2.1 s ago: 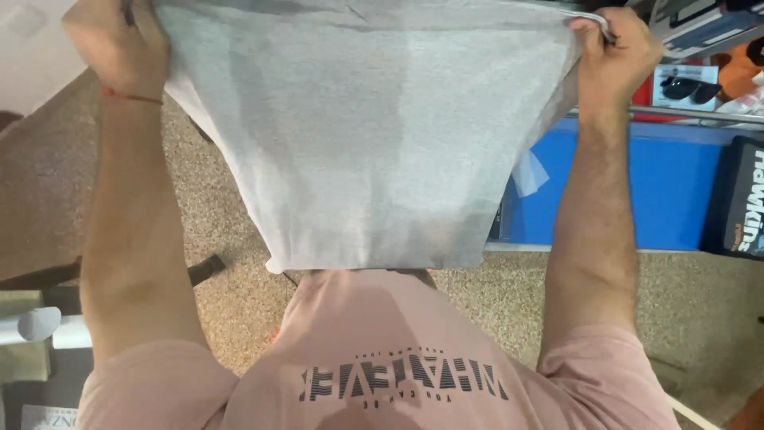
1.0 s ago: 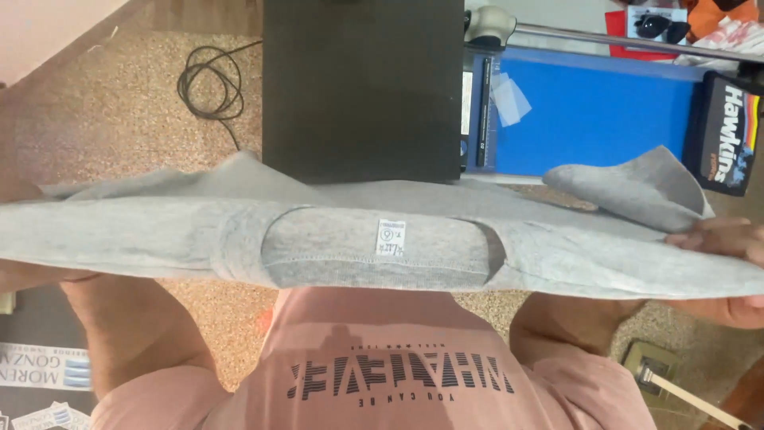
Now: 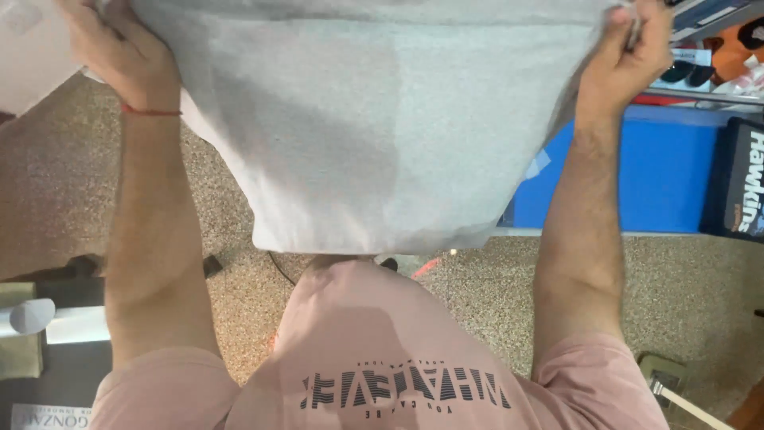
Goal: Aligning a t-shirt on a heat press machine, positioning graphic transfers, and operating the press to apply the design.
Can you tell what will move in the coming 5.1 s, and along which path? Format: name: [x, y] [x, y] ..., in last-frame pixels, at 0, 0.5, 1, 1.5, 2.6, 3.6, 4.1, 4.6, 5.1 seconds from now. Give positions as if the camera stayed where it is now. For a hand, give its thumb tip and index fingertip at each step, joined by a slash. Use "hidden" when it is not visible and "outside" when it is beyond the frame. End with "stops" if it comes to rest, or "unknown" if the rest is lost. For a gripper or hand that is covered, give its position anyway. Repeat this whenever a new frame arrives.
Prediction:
grey t-shirt: [376, 125] [379, 138] [378, 132] [376, 128] [382, 157] [379, 144] [380, 139] [379, 129] [378, 131]
right hand: [624, 28]/outside [532, 53]/[524, 49] [517, 26]/[516, 24] [422, 27]/[427, 41] [505, 210]/[498, 211] [487, 24]/[455, 34] [492, 62]/[460, 66] [477, 204]/[468, 208] [489, 205]/[491, 201]

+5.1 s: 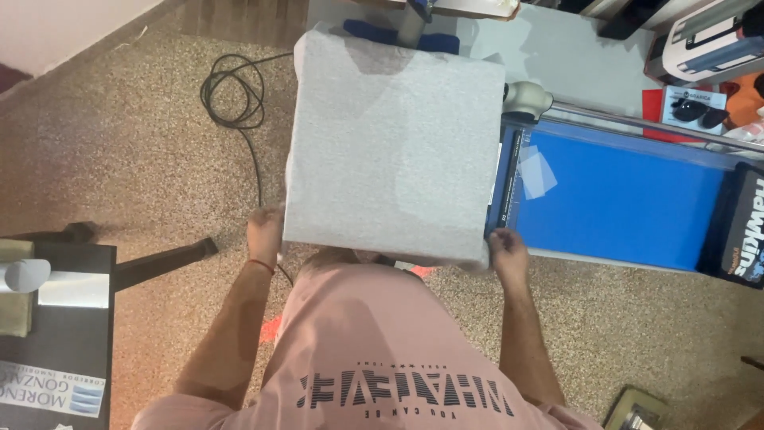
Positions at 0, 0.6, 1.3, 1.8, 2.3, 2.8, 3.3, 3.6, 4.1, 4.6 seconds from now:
grey t-shirt: [392, 149] [392, 156] [391, 147] [393, 156] [395, 158] [392, 170] [399, 176] stops
left hand: [284, 208]/[273, 203] [307, 35]/[314, 40] [395, 78]/[394, 65] [323, 47]/[305, 28] [302, 120]/[306, 101] [316, 269]/[308, 259] [242, 333]/[235, 322] [157, 428]/[156, 416] outside outside
right hand: [491, 232]/[494, 228] [511, 73]/[495, 69] [438, 69]/[434, 49] [481, 87]/[501, 66] [498, 192]/[494, 168] [452, 268]/[449, 265] [407, 307]/[409, 297] [258, 356]/[265, 340] outside outside

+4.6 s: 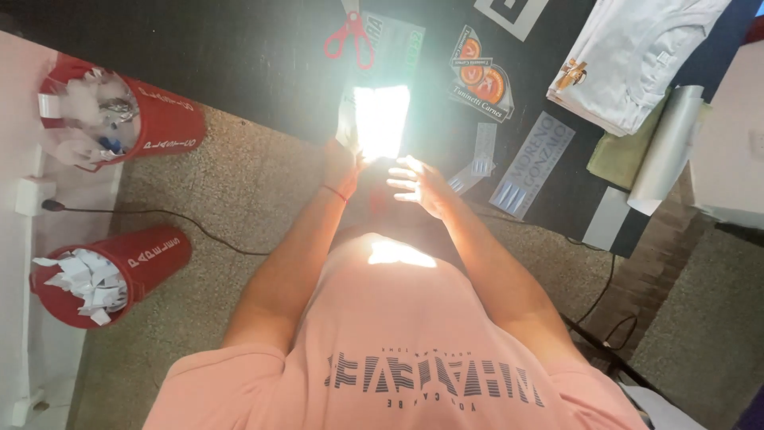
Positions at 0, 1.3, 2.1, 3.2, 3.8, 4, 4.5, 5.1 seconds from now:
Juan Guevara transfer sheet: [380, 90] outside outside outside outside outside stops
left hand: [362, 140]/[353, 134] outside outside outside outside outside outside outside
right hand: [411, 158]/[397, 160] outside outside outside outside outside outside outside

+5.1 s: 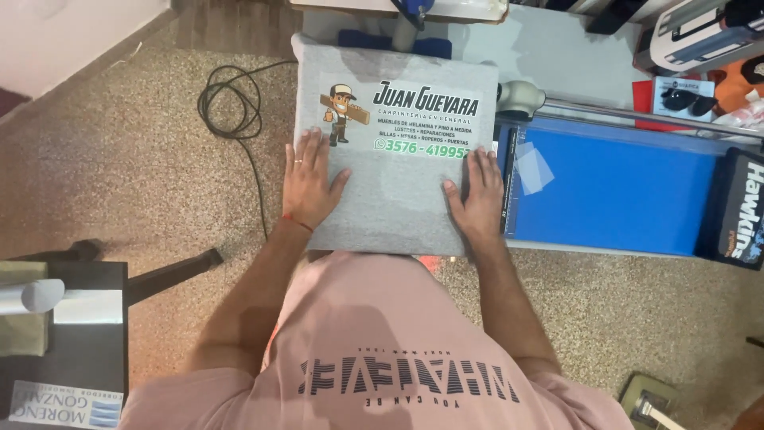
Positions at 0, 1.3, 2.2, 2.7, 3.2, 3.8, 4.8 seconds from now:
large Moreno Gonzalo transfer sheet: [67, 406] [67, 406] [67, 406] [64, 410] [128, 421] [345, 313] [393, 204]
left hand: [348, 168]/[328, 135] [336, 192]/[324, 165] [228, 333]/[224, 327] [142, 401]/[115, 400] outside [307, 309]/[306, 304] [345, 203]/[331, 181]
right hand: [442, 182]/[467, 152] [441, 193]/[460, 169] [347, 291]/[329, 270] [194, 402]/[180, 391] [156, 372]/[165, 373] [391, 299]/[391, 293] [447, 213]/[460, 200]

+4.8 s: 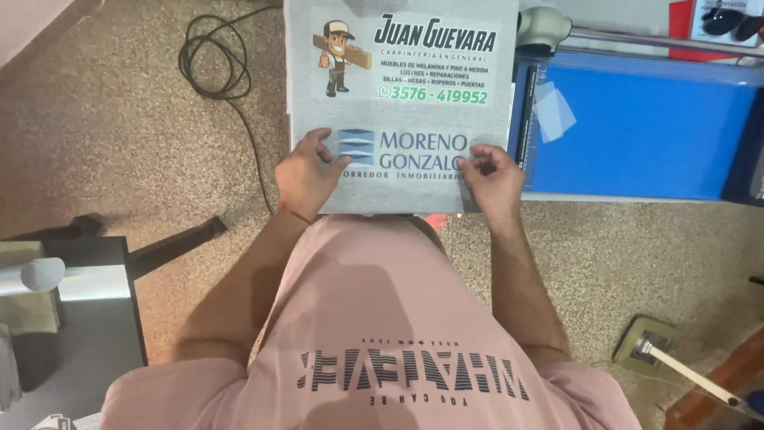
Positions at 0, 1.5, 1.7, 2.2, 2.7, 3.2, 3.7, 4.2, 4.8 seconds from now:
left hand: [346, 155]/[329, 132] [351, 116]/[336, 87] [346, 113]/[333, 88] [340, 156]/[336, 135] [340, 158]/[335, 134] [340, 160]/[329, 132] stops
right hand: [459, 162]/[472, 147] [460, 123]/[474, 98] [462, 125]/[479, 99] [461, 172]/[466, 154] [460, 172]/[461, 158] [462, 173]/[461, 159] [460, 175]/[460, 164] [462, 175]/[460, 164] [462, 174]/[465, 160]

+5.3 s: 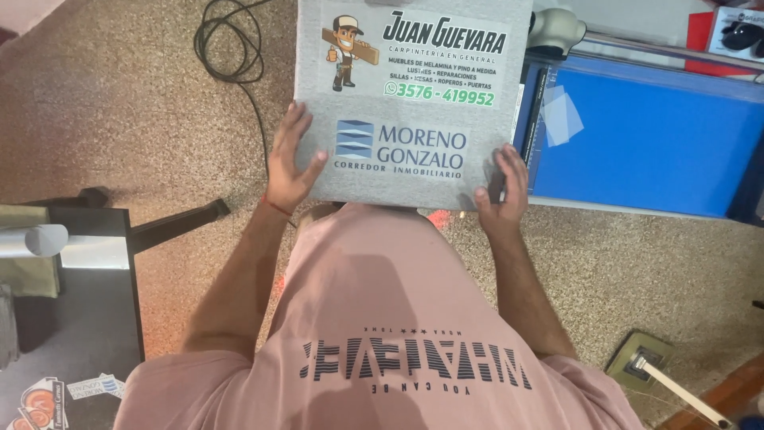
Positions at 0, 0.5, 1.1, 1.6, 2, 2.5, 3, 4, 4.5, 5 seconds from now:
heat press swing head with lever: hidden hidden outside outside outside outside [375, 114] [425, 92] [399, 123] [393, 127]
left hand: [330, 156]/[313, 116] [347, 209]/[284, 139] unknown
right hand: [472, 189]/[495, 155] [442, 219]/[509, 159] [463, 213]/[526, 170] [440, 231]/[478, 209] [448, 242]/[471, 216] [468, 264]/[476, 242] [479, 142]/[483, 118] unknown

